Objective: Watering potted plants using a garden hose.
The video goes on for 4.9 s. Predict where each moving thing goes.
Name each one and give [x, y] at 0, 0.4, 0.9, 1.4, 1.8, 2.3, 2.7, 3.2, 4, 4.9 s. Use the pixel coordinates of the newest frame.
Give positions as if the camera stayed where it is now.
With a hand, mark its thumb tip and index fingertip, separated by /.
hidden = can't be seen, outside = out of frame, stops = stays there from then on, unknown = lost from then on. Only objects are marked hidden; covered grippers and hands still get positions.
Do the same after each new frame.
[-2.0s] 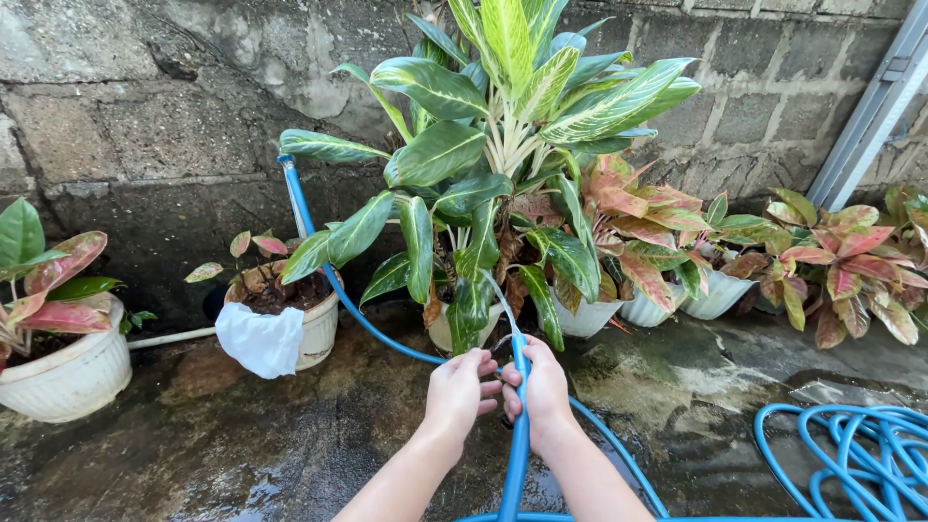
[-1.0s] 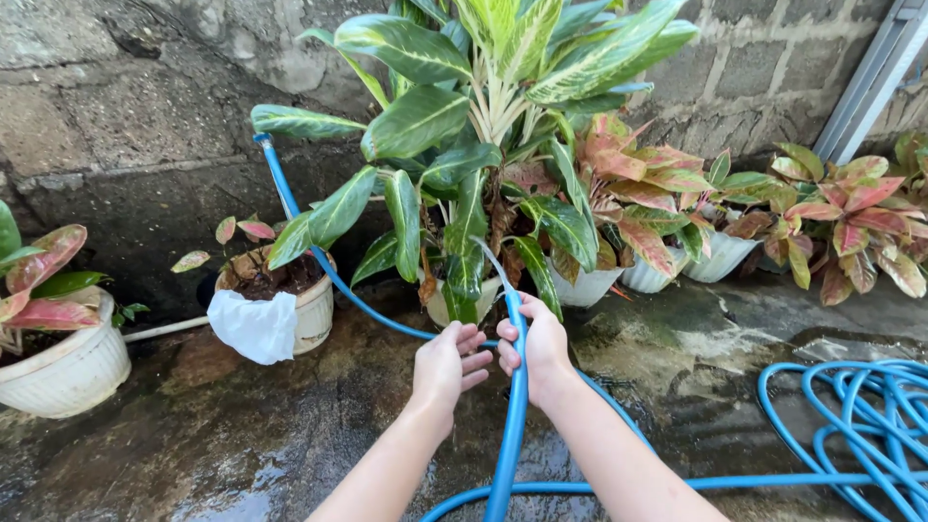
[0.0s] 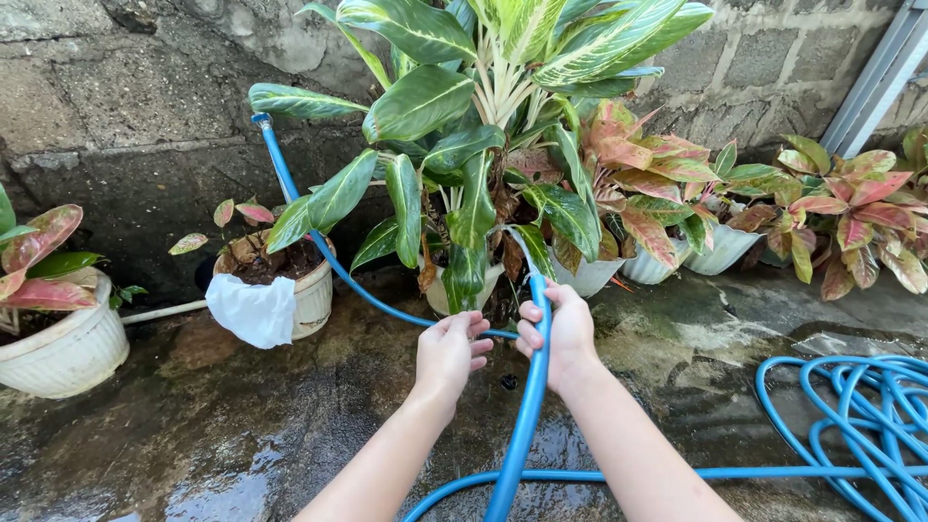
blue garden hose: [534, 391] [515, 395] [550, 383] [524, 392] [530, 393] [544, 390] [529, 394] [540, 392] stops
right hand: [548, 288]/[532, 279] [510, 300]/[491, 288] [564, 289]/[547, 272] [529, 298]/[511, 283] [540, 297]/[524, 283] [555, 295]/[541, 277] [536, 298]/[519, 285] [554, 297]/[540, 279] [552, 296]/[536, 281] [545, 296]/[528, 284]

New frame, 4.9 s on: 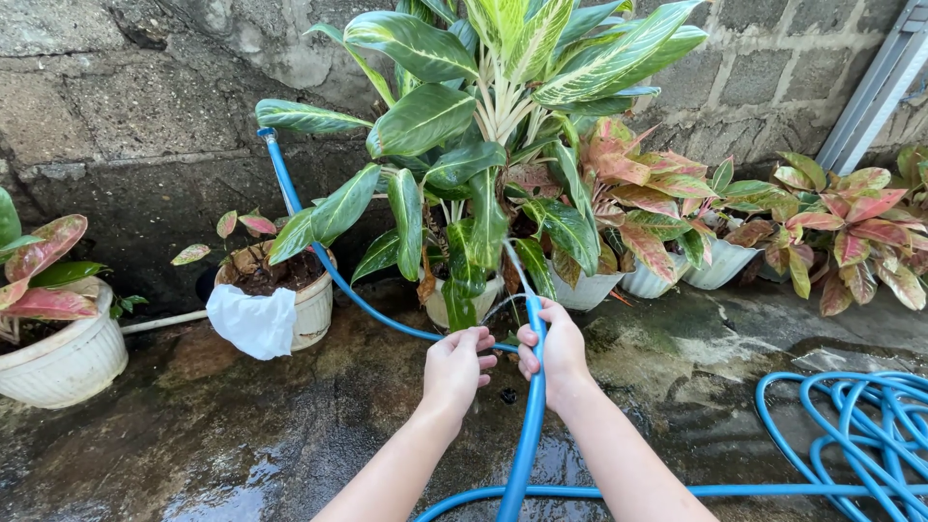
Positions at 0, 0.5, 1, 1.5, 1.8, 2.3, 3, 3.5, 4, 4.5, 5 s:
blue garden hose: [535, 405] [537, 404] [531, 407] [525, 406] [520, 417] [517, 416] [534, 403] [535, 394] [526, 407] stops
left hand: [473, 329]/[487, 331] [473, 328]/[487, 332] [477, 332]/[488, 336] [469, 318]/[489, 334] [452, 315]/[481, 333] [450, 311]/[478, 328] [464, 307]/[484, 323] [461, 310]/[478, 328] [462, 322]/[483, 345] [463, 321]/[482, 341] [467, 323]/[482, 351]

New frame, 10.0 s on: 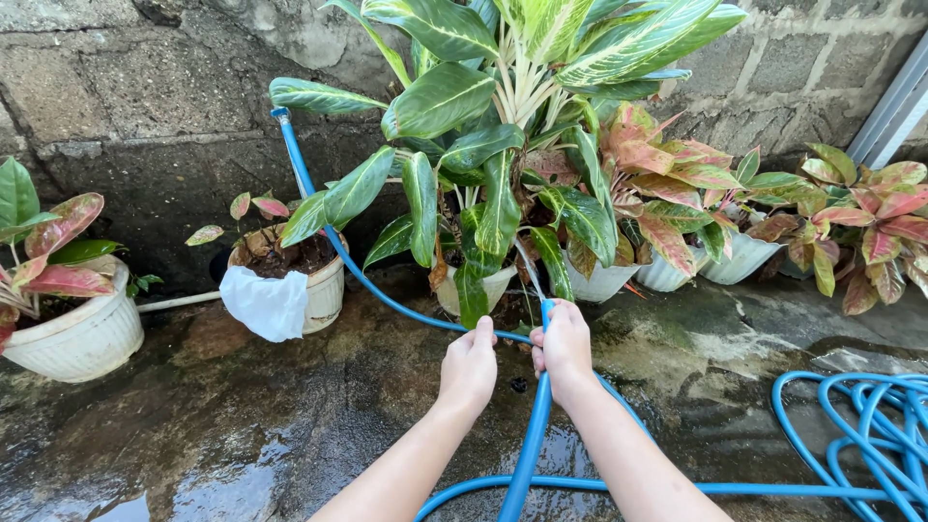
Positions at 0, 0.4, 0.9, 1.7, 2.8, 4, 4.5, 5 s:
blue garden hose: [541, 409] [540, 410] [539, 409] [535, 410] [530, 415] [535, 429] [557, 445] [566, 440]
left hand: [486, 319]/[494, 340] [486, 318]/[498, 345] [485, 319]/[497, 345] [487, 319]/[498, 346] [485, 319]/[496, 346] [508, 336]/[513, 378] [504, 331]/[516, 359] [507, 331]/[519, 359]
right hand: [557, 309]/[544, 301] [557, 308]/[544, 301] [556, 304]/[545, 302] [552, 303]/[541, 301] [544, 310]/[530, 313] [552, 327]/[537, 329] [569, 331]/[553, 329] [580, 330]/[564, 332]

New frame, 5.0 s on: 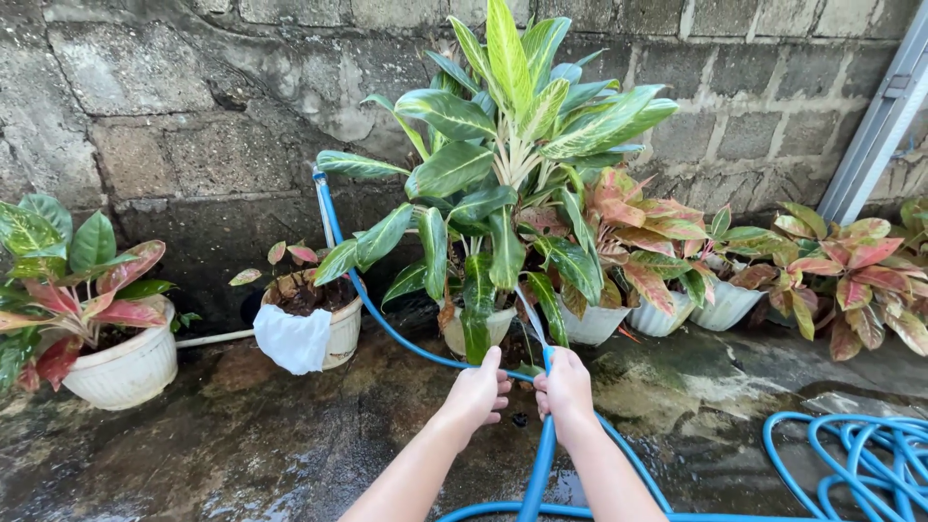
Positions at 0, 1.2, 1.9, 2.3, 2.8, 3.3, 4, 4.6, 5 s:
blue garden hose: [545, 447] [525, 450] [522, 450] [523, 449] [522, 448] [521, 449] [521, 450] stops
right hand: [556, 350]/[543, 354] [540, 357]/[527, 364] [533, 358]/[517, 361] [539, 357]/[525, 364] [540, 356]/[525, 357] [532, 357]/[516, 361] [538, 354]/[524, 357] stops

